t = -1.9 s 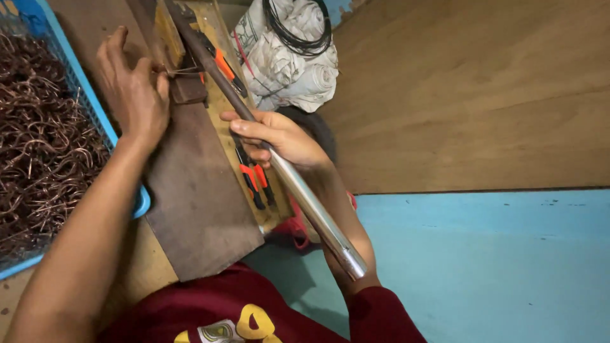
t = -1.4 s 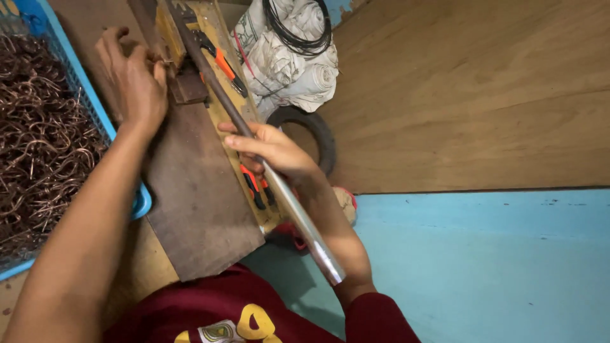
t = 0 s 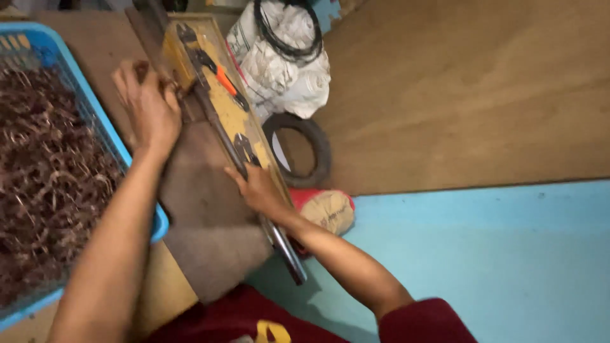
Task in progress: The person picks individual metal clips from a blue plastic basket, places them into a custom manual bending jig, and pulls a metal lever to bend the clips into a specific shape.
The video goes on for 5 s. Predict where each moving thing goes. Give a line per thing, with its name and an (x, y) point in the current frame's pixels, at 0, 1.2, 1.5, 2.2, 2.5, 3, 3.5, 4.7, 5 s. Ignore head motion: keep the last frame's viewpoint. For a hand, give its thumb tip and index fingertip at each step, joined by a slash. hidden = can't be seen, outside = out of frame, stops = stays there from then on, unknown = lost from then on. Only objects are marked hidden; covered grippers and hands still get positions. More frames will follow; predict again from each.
long metal lever: (236, 162) (235, 160) (236, 166) (234, 164) (263, 174) (241, 171) stops
copper-colored metal clip: (177, 89) hidden hidden (188, 94) (188, 109) (170, 138) (109, 211) hidden hidden
left hand: (166, 89)/(166, 84) (175, 86)/(163, 84) (174, 88)/(165, 74) (178, 90)/(178, 87) (177, 110)/(177, 110) (171, 141)/(161, 145) (104, 216)/(97, 220) outside outside
right hand: (226, 169)/(241, 182) (228, 168)/(241, 185) (229, 174)/(237, 176) (231, 173)/(236, 180) (234, 169)/(245, 185) (226, 180)/(232, 181) (224, 180)/(224, 148) outside outside

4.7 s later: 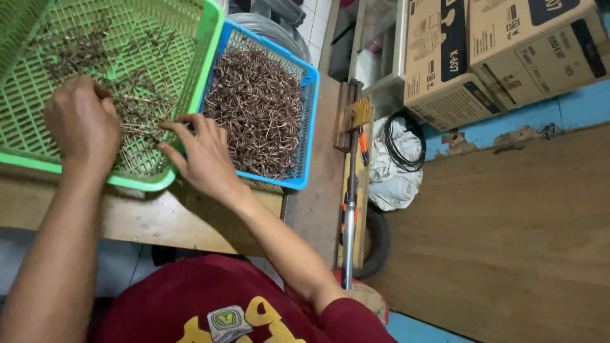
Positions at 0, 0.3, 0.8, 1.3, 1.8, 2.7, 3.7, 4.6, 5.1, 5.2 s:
long metal lever: (352, 186) (352, 186) (352, 186) (352, 186) (352, 186) (379, 180) (372, 182) (359, 184) (347, 184) (343, 186)
copper-colored metal clip: hidden hidden (175, 92) (287, 123) (342, 140) (339, 136) (343, 126) (340, 126) (346, 126) (345, 127)
left hand: (104, 101)/(102, 99) (90, 95)/(96, 88) (170, 90)/(158, 76) (276, 122)/(279, 116) (327, 137)/(323, 133) (336, 134)/(329, 132) (341, 122)/(337, 122) (336, 123)/(334, 120) (344, 123)/(340, 120) (344, 124)/(340, 120)
right hand: (159, 148)/(160, 125) (144, 144)/(146, 120) (199, 106)/(192, 93) (296, 126)/(290, 121) (350, 169)/(368, 159) (363, 175)/(362, 181) (361, 180)/(353, 181) (354, 183)/(348, 186) (339, 188)/(348, 186) (338, 187)/(340, 187)

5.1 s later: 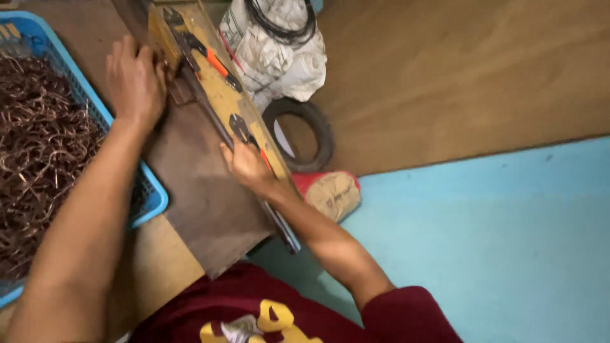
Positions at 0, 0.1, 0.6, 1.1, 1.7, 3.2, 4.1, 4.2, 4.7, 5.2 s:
long metal lever: (226, 138) (225, 141) (230, 142) (230, 143) (222, 136) (228, 139) (244, 138) (249, 135) (231, 140) (227, 145)
copper-colored metal clip: (166, 65) (164, 68) hidden hidden hidden hidden (165, 78) (169, 77) (150, 107) hidden
left hand: (157, 63)/(149, 62) (159, 65)/(149, 63) (161, 68)/(154, 55) (160, 51)/(161, 36) (150, 56)/(149, 25) (158, 66)/(157, 63) (165, 79)/(160, 79) (166, 87)/(160, 86) (146, 112)/(135, 111) (33, 197)/outside
right hand: (221, 147)/(231, 136) (220, 147)/(226, 140) (224, 146)/(230, 138) (226, 147)/(229, 145) (221, 145)/(226, 145) (225, 151)/(238, 140) (221, 147)/(234, 155) (227, 144)/(236, 150) (217, 156)/(228, 157) (216, 154)/(227, 135)

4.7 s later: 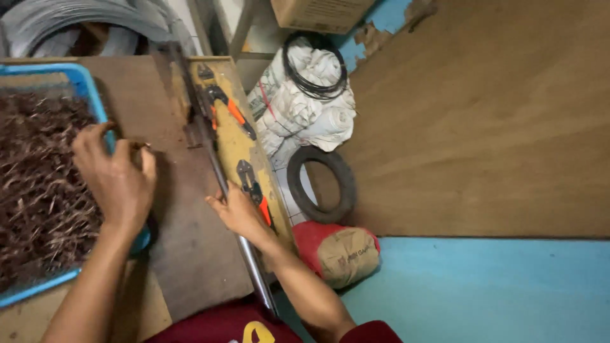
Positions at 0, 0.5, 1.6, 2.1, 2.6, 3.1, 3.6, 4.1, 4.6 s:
long metal lever: (222, 183) (223, 185) (194, 200) stops
left hand: (140, 150)/(129, 148) (9, 216)/outside outside outside outside outside outside outside outside
right hand: (207, 197)/(219, 200) (208, 195)/(225, 178) outside outside outside outside outside outside outside

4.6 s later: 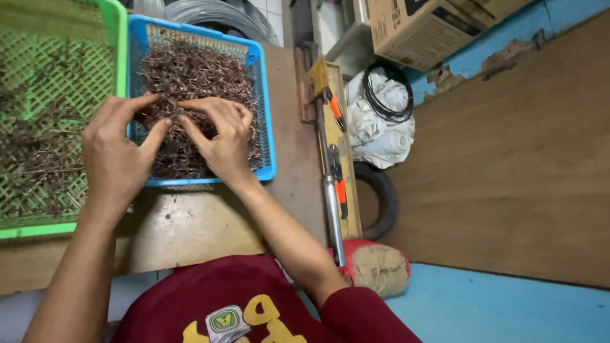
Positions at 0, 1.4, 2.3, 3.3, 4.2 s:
long metal lever: (325, 160) (330, 162) (373, 134) (344, 153) (335, 160)
copper-colored metal clip: (171, 108) (293, 120) (318, 101) (310, 96) (307, 99)
left hand: (166, 119)/(155, 97) (288, 121)/(284, 116) (305, 100)/(304, 97) stops
right hand: (180, 118)/(182, 107) (320, 162)/(317, 158) (362, 133)/(350, 120) (331, 159)/(330, 152) (328, 157)/(328, 164)

